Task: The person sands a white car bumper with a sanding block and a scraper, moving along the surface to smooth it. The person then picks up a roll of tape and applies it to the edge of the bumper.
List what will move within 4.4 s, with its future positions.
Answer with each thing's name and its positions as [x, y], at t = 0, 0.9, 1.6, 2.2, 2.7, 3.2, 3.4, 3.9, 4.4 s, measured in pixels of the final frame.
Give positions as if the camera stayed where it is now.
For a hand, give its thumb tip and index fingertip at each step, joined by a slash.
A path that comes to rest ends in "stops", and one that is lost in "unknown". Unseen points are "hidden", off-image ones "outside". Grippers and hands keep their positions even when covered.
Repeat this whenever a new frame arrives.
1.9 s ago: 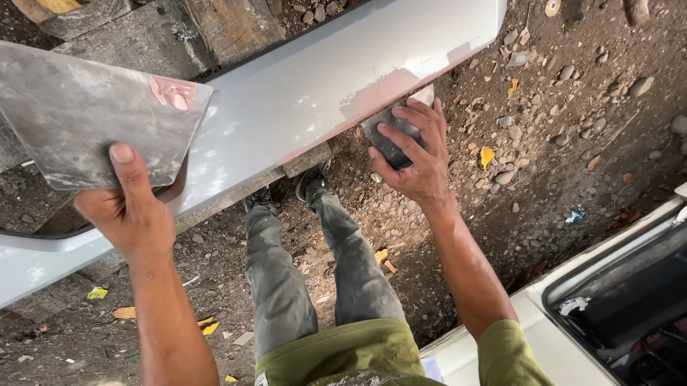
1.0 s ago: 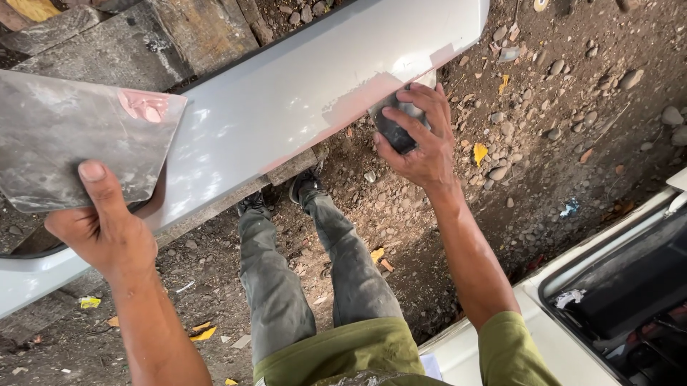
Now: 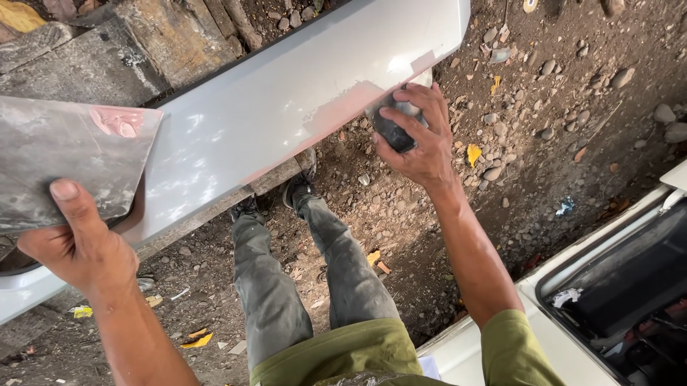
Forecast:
metal putty plate with pink filler: [67, 159] [65, 125] [109, 24] [235, 51] [289, 112] [178, 14] stops
small dark-handled scraper: [398, 114] [266, 230] [220, 250] [259, 257] [359, 179] [361, 155] stops
white car bumper: [45, 281] [48, 283] outside outside outside hidden hidden hidden hidden
left hand: [70, 198]/[97, 240] [96, 170]/[128, 185] [116, 80]/[144, 150] [212, 77]/[207, 94] [277, 125]/[279, 106] [167, 19]/[166, 0] [167, 18]/outside [175, 19]/outside [173, 23]/outside
right hand: [378, 134]/[384, 113] [270, 250]/[239, 209] [226, 264]/[203, 186] [282, 268]/[248, 230] [335, 244]/[320, 219] [334, 186]/[342, 157] [327, 180]/[333, 149] [330, 177]/[334, 147] [327, 183]/[334, 153]

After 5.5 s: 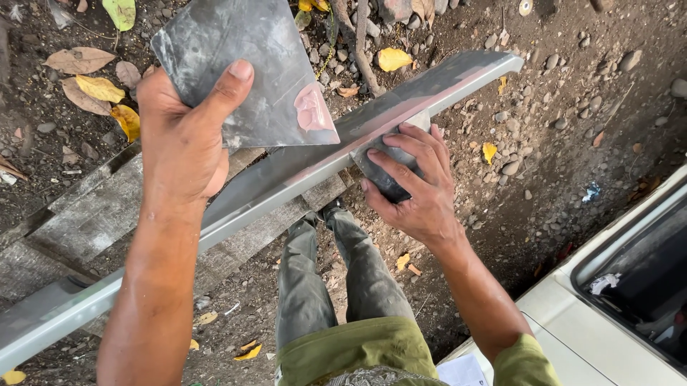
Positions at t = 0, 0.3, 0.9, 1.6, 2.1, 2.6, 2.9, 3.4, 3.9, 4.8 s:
metal putty plate with pink filler: [245, 71] [234, 68] [229, 69] [214, 68] [311, 117] [217, 86] [217, 86] [207, 84] [213, 90] [215, 94]
small dark-handled scraper: [391, 157] [389, 163] [401, 149] [402, 164] [382, 158] [408, 166] [406, 153] [399, 158] [398, 154] [390, 168]
white car bumper: [206, 234] [201, 235] [195, 237] [187, 244] [205, 238] [182, 247] [182, 246] [177, 248] [179, 251] [178, 255]
left hand: [245, 74]/[239, 57] [234, 68]/[228, 51] [230, 74]/[221, 54] [216, 72]/[210, 53] [306, 139]/[306, 120] [223, 91]/[215, 65] [225, 91]/[217, 65] [217, 91]/[206, 59] [221, 97]/[210, 70] [228, 98]/[219, 76]
right hand: [366, 183]/[370, 155] [365, 188]/[368, 163] [380, 178]/[384, 152] [379, 189]/[387, 165] [370, 216]/[354, 199] [387, 195]/[391, 169] [381, 181]/[387, 157] [374, 184]/[380, 160] [376, 184]/[379, 157] [368, 195]/[372, 170]

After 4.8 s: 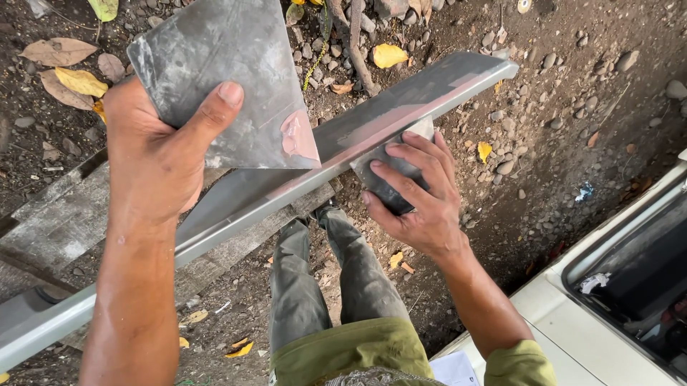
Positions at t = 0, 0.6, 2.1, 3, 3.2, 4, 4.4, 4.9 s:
small dark-handled scraper: [392, 166] [388, 170] [383, 184] [401, 157] [398, 154] [389, 170] [389, 163] [335, 257]
right hand: [369, 193]/[375, 168] [364, 197]/[369, 173] [362, 207]/[364, 183] [375, 183]/[383, 156] [372, 180]/[380, 154] [364, 196]/[370, 170] [359, 191]/[366, 166] [331, 281]/[320, 238]

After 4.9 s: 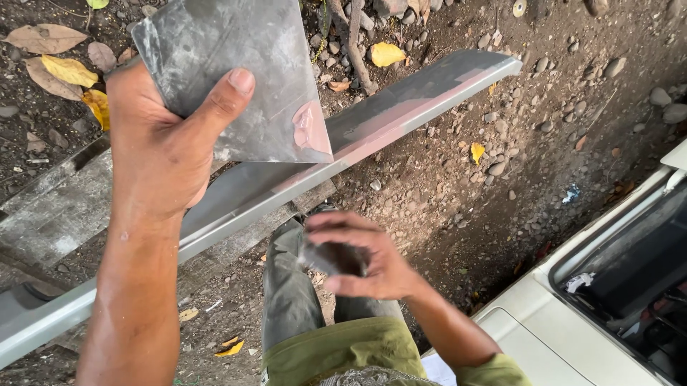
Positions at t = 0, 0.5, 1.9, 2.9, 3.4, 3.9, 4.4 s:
metal putty plate with pink filler: [236, 77] [274, 118] [345, 270] [142, 376] [86, 360] outside outside
small dark-handled scraper: [333, 257] [294, 267] [405, 283] [204, 385] [176, 374] [221, 269] [196, 258]
white car bumper: [187, 244] [145, 298] [190, 250] stops
left hand: [246, 77]/[239, 73] [272, 121]/[269, 108] [336, 277]/[335, 260] outside/[139, 384] [73, 372]/[90, 366] outside outside
right hand: [330, 281]/[317, 238] [312, 280]/[279, 230] [396, 315]/[393, 294] outside outside [209, 291]/[206, 270] [180, 280]/[181, 258]

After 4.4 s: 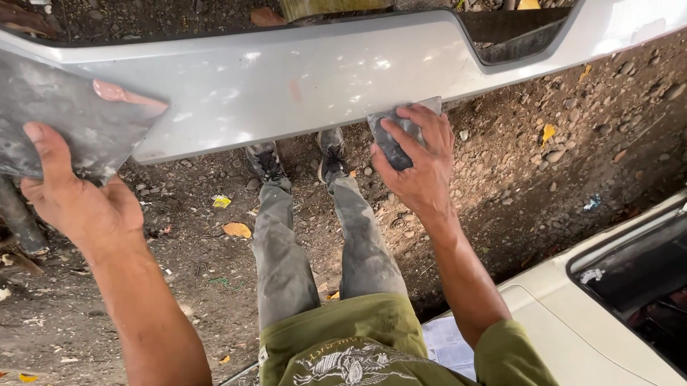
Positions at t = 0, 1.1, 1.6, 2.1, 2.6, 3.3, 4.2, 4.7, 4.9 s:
metal putty plate with pink filler: [70, 118] [117, 153] [380, 78] [377, 78] [376, 77] [365, 80] [362, 82] [365, 83] [367, 82]
small dark-handled scraper: [403, 131] [471, 134] [464, 136] [458, 138] [457, 138] [486, 122] [463, 141] [450, 153] [459, 136]
left hand: [38, 137]/[40, 134] [69, 182]/[84, 170] [371, 85]/[370, 81] [366, 84]/[365, 80] [366, 83]/[361, 81] [359, 84]/[349, 83] [354, 88]/[353, 85] [357, 89]/[358, 92] [361, 90]/[362, 87]
right hand: [376, 149]/[387, 127] [449, 151]/[459, 131] [439, 154]/[446, 130] [436, 156]/[441, 133] [437, 157]/[441, 137] [465, 141]/[472, 119] [445, 162]/[449, 141] [433, 169]/[435, 147] [438, 153]/[446, 131]

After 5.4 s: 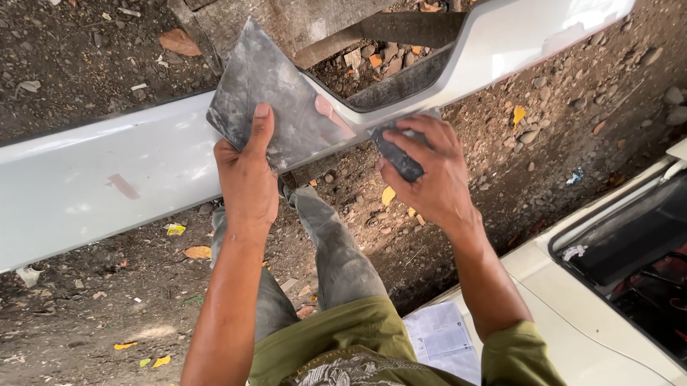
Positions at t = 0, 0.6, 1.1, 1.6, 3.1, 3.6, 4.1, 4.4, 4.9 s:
small dark-handled scraper: [405, 143] [420, 129] [431, 123] [443, 115] [407, 148] [395, 152] [387, 165] [385, 154] [456, 115]
left hand: [263, 113]/[268, 106] [260, 112]/[267, 108] [256, 110]/[255, 109] [257, 112]/[258, 109] [260, 111]/[265, 105] [264, 115]/[269, 109] [271, 110]/[278, 112] [274, 109]/[282, 115] [258, 105]/[267, 98]
right hand: [384, 164]/[389, 138] [400, 149]/[405, 125] [413, 146]/[417, 121] [425, 136]/[428, 112] [392, 169]/[393, 147] [377, 178]/[378, 155] [371, 181]/[371, 157] [366, 169]/[367, 148] [431, 130]/[442, 109]

